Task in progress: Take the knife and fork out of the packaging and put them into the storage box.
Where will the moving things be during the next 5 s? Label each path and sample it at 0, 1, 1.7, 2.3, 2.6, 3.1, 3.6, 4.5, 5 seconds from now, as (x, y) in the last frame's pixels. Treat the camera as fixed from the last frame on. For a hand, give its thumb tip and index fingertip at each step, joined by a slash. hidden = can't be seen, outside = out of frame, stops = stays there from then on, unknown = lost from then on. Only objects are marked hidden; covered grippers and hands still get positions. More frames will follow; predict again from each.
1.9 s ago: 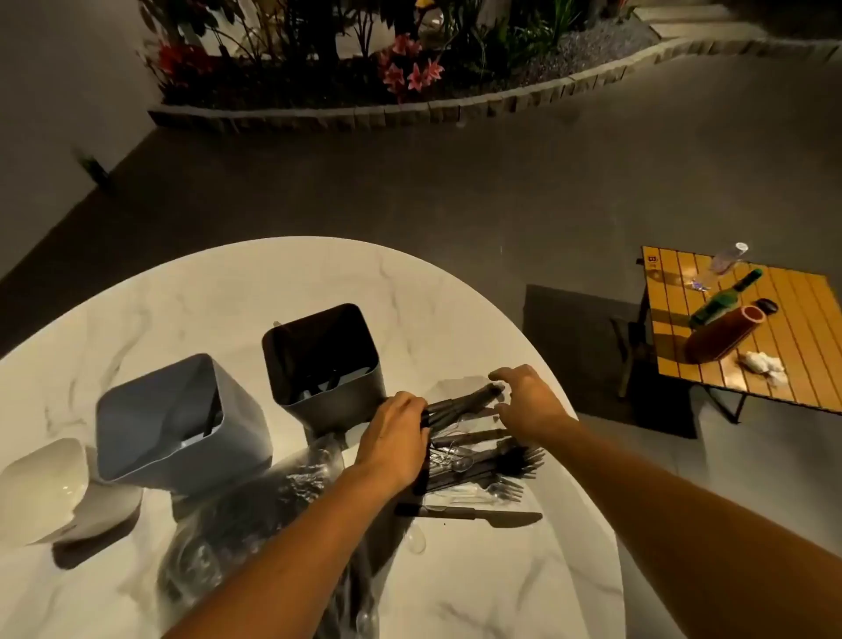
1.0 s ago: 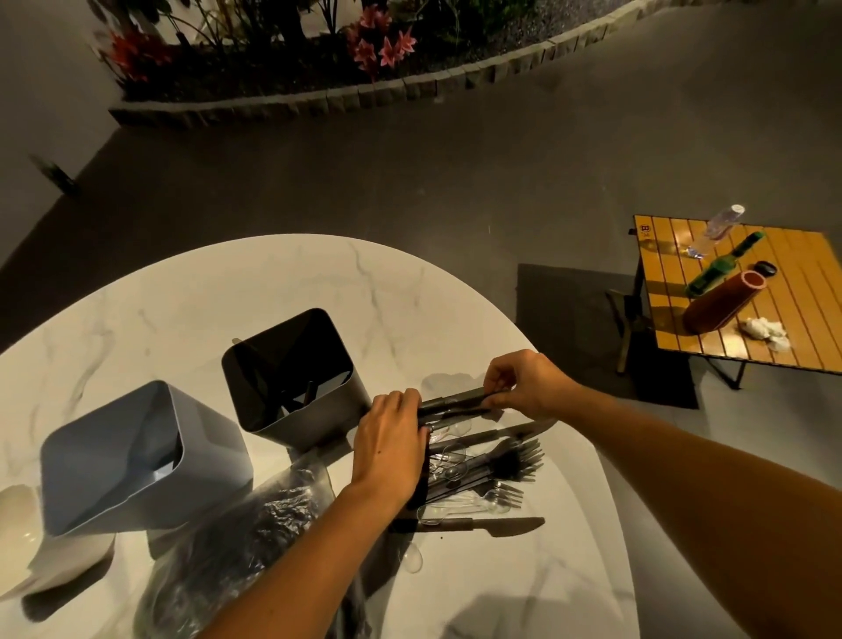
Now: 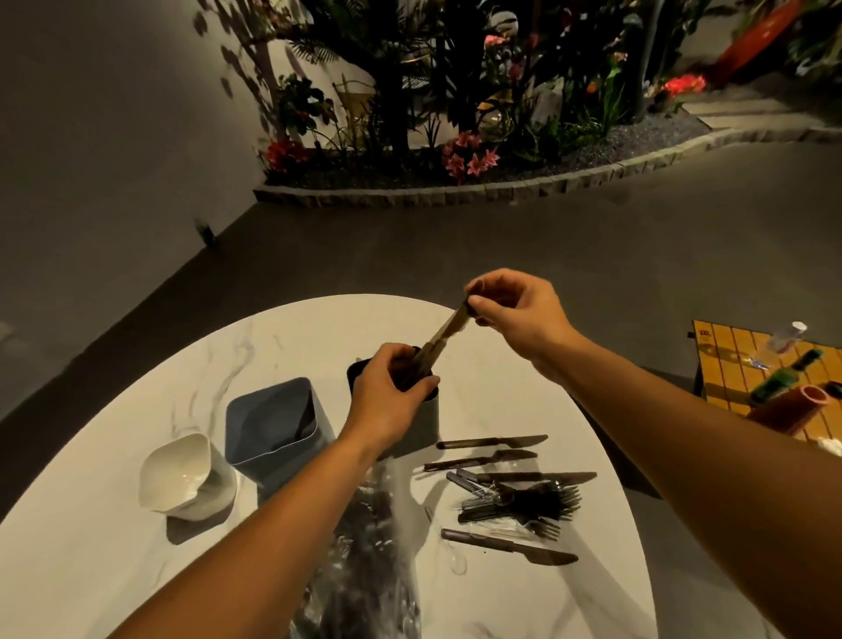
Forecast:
bunch of black plastic forks: (520, 505) (520, 505) (506, 507) (512, 514) (508, 503) (508, 500) (520, 496) (455, 420) (321, 385)
left hand: (434, 378)/(420, 352) (372, 389)/(388, 374) (454, 513)/(459, 498) (464, 508)/(470, 473) (457, 517)/(465, 475) (468, 513)/(470, 483) (496, 484)/(494, 458) (453, 428)/(468, 435) (311, 399)/(323, 383)
right hand: (474, 301)/(465, 292) (462, 360)/(456, 349) (546, 514)/(542, 476) (553, 508)/(549, 484) (548, 498)/(541, 478) (550, 486)/(544, 473) (558, 455)/(545, 444) (462, 401)/(460, 390) (321, 354)/(313, 346)

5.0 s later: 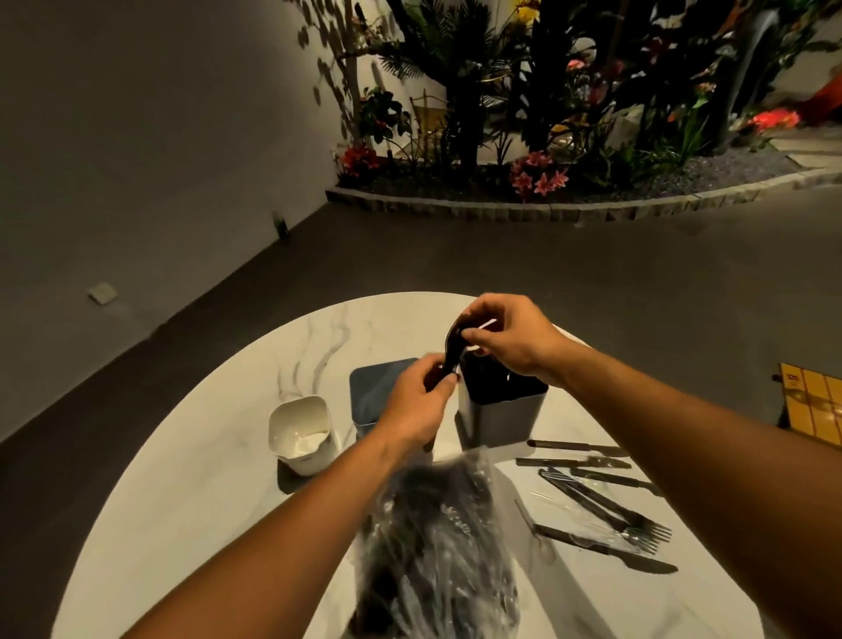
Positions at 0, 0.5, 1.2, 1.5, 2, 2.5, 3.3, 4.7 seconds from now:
bunch of black plastic forks: (447, 362) (397, 395) (395, 394) (387, 386) stops
small bunch of black plastic knives: (616, 480) (616, 480) (616, 480) (616, 480) (616, 480) (617, 480) (593, 471) (591, 446)
left hand: (447, 371)/(456, 358) (356, 393)/(374, 373) (355, 398)/(369, 374) (405, 394)/(419, 381) (551, 453)/(554, 435) (578, 476)/(581, 461) (566, 451)/(573, 439) (573, 451)/(583, 430)
right hand: (465, 331)/(459, 323) (401, 365)/(392, 360) (412, 368)/(403, 357) (451, 362)/(445, 355) (589, 428)/(584, 427) (680, 500)/(673, 485) (627, 474)/(629, 457) (619, 440)/(622, 439)

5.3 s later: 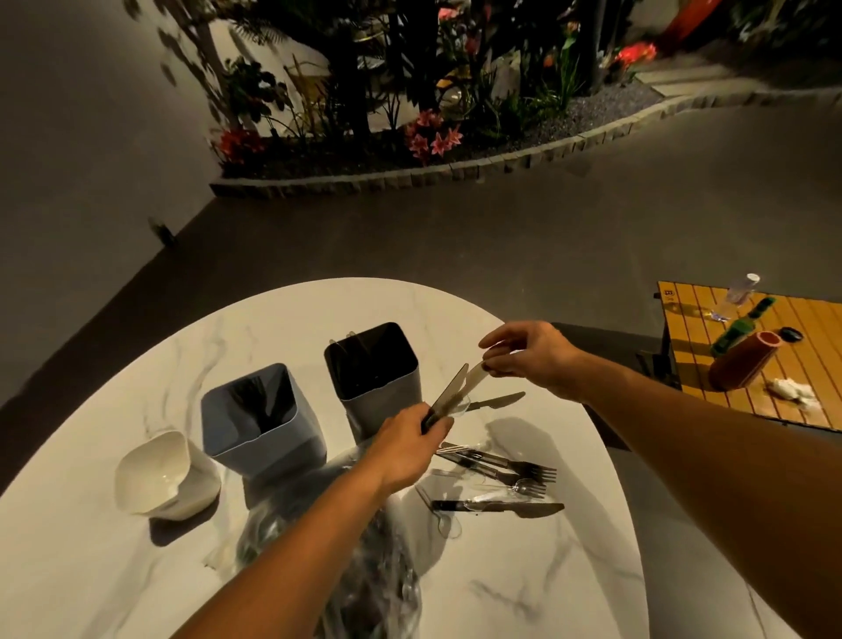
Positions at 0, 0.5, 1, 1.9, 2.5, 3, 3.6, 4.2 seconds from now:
small bunch of black plastic knives: (445, 402) (384, 433) (340, 438) (326, 469) (326, 478) (323, 481) (363, 346) hidden
clear plastic spoon: hidden hidden hidden (374, 448) (356, 426) (341, 409) (300, 384) (301, 384)
left hand: (451, 413)/(445, 431) (381, 429)/(383, 458) (349, 441)/(364, 463) (360, 448)/(368, 480) (338, 436)/(348, 468) (341, 428)/(357, 439) (285, 400)/(299, 396) (291, 400)/(292, 393)
right hand: (491, 363)/(481, 350) (418, 388)/(414, 375) (374, 411)/(373, 401) (357, 404)/(348, 398) (358, 391)/(343, 380) (366, 393)/(353, 386) (394, 291)/(395, 269) (349, 356)/(343, 326)

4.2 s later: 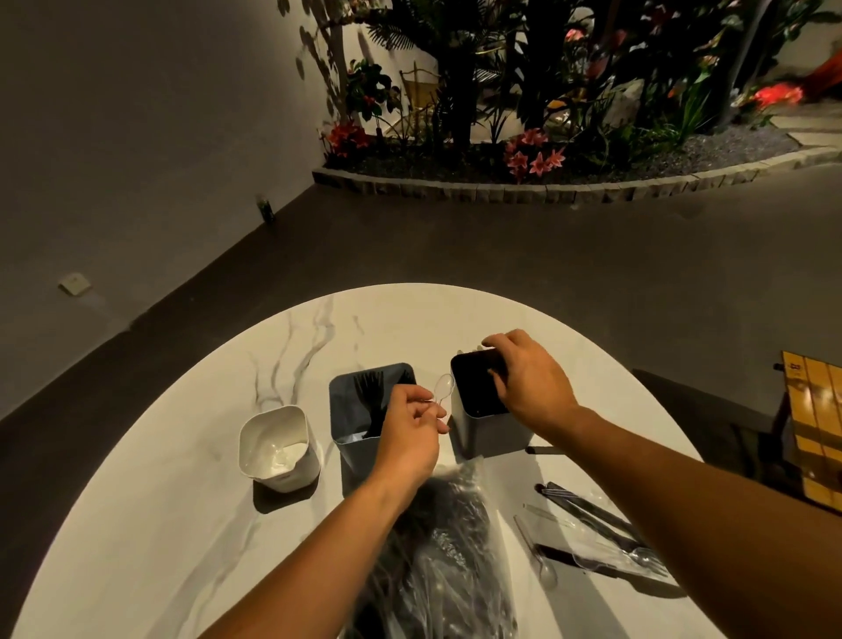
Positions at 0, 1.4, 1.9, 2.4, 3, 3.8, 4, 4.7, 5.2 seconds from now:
clear plastic spoon: (439, 393) (263, 451) (271, 454) hidden hidden hidden hidden hidden hidden
small bunch of black plastic forks: (605, 526) (605, 526) (605, 526) (605, 526) (605, 526) (603, 522) (602, 523) (586, 498) (582, 491)
left hand: (426, 406)/(431, 399) (208, 469)/(228, 443) (203, 459)/(221, 436) (290, 431)/(304, 423) (503, 449)/(512, 443) (575, 504)/(573, 470) (572, 502)/(578, 472) (546, 504)/(570, 470) (540, 505)/(564, 468)
right hand: (486, 374)/(483, 342) (271, 430)/(269, 433) (283, 425)/(268, 420) (320, 422)/(312, 416) (541, 440)/(532, 436) (646, 540)/(647, 525) (624, 532)/(633, 518) (604, 494)/(606, 481) (604, 484)/(602, 478)

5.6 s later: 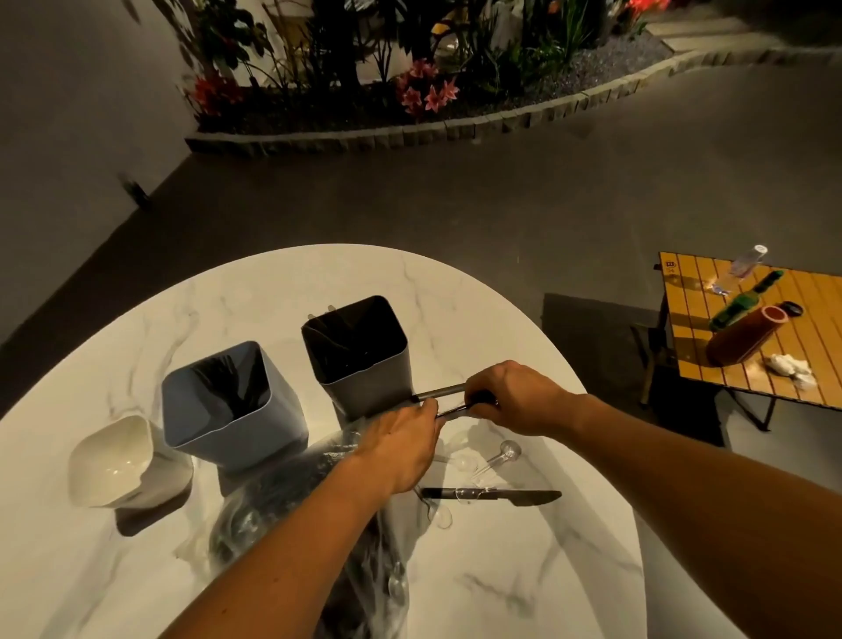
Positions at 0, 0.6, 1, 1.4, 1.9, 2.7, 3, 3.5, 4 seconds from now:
small bunch of black plastic forks: (454, 411) (411, 417) (340, 449) (276, 478) (237, 515) (166, 399) (197, 402) (201, 399) (205, 396)
clear plastic spoon: hidden (398, 425) (323, 447) (258, 467) (227, 506) (84, 469) (103, 466) (84, 460) (72, 485)
left hand: (441, 415)/(434, 411) (382, 434)/(384, 452) (316, 467)/(320, 494) (252, 501)/(266, 509) (207, 520)/(236, 554) (53, 485)/(106, 493) (88, 480)/(109, 484) (80, 478)/(96, 468) (20, 514)/(47, 472)
right hand: (465, 407)/(464, 399) (436, 354)/(428, 360) (375, 406)/(368, 387) (321, 423)/(300, 414) (253, 463)/(258, 447) (207, 333)/(204, 326) (192, 378)/(186, 369) (85, 440)/(87, 435) (82, 460)/(76, 462)

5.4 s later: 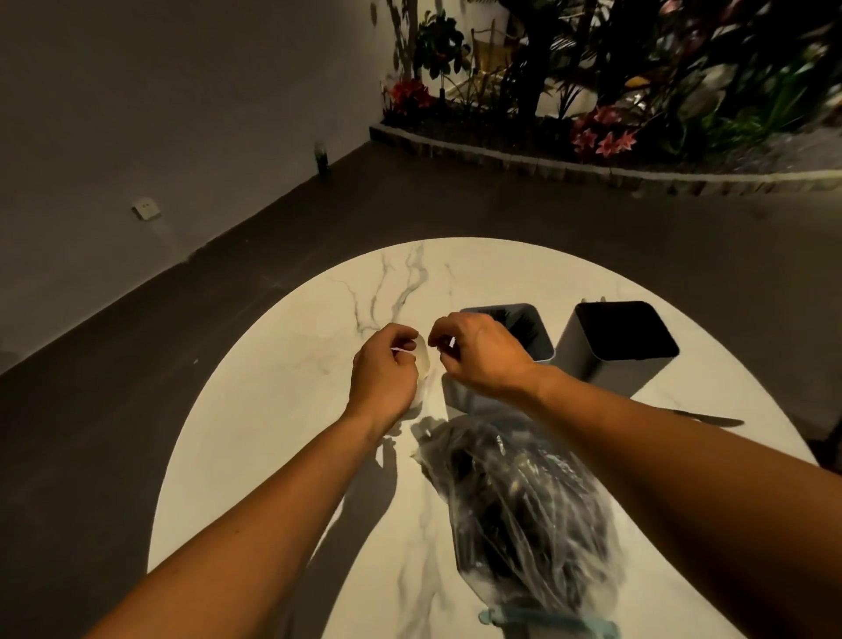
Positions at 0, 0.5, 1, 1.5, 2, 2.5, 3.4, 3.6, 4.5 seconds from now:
clear plastic spoon: hidden hidden hidden (704, 489) (693, 490) (689, 476) (707, 439) (690, 429) (671, 475)
clear plastic spoon: (737, 503) (737, 503) (737, 503) (737, 503) (716, 501) (718, 502) (750, 483) (752, 482) (692, 483)
left hand: (403, 349)/(419, 332) (548, 382)/(563, 372) (666, 470)/(677, 446) (681, 504)/(685, 480) (696, 507)/(687, 483) (684, 498)/(683, 473) (712, 442)/(717, 448) (684, 424)/(697, 434) (680, 468)/(683, 475)
right hand: (440, 347)/(428, 341) (595, 390)/(584, 386) (719, 459)/(706, 450) (751, 514)/(738, 488) (722, 510)/(716, 485) (725, 502)/(715, 480) (732, 469)/(726, 469) (731, 467)/(729, 469) (687, 486)/(680, 479)

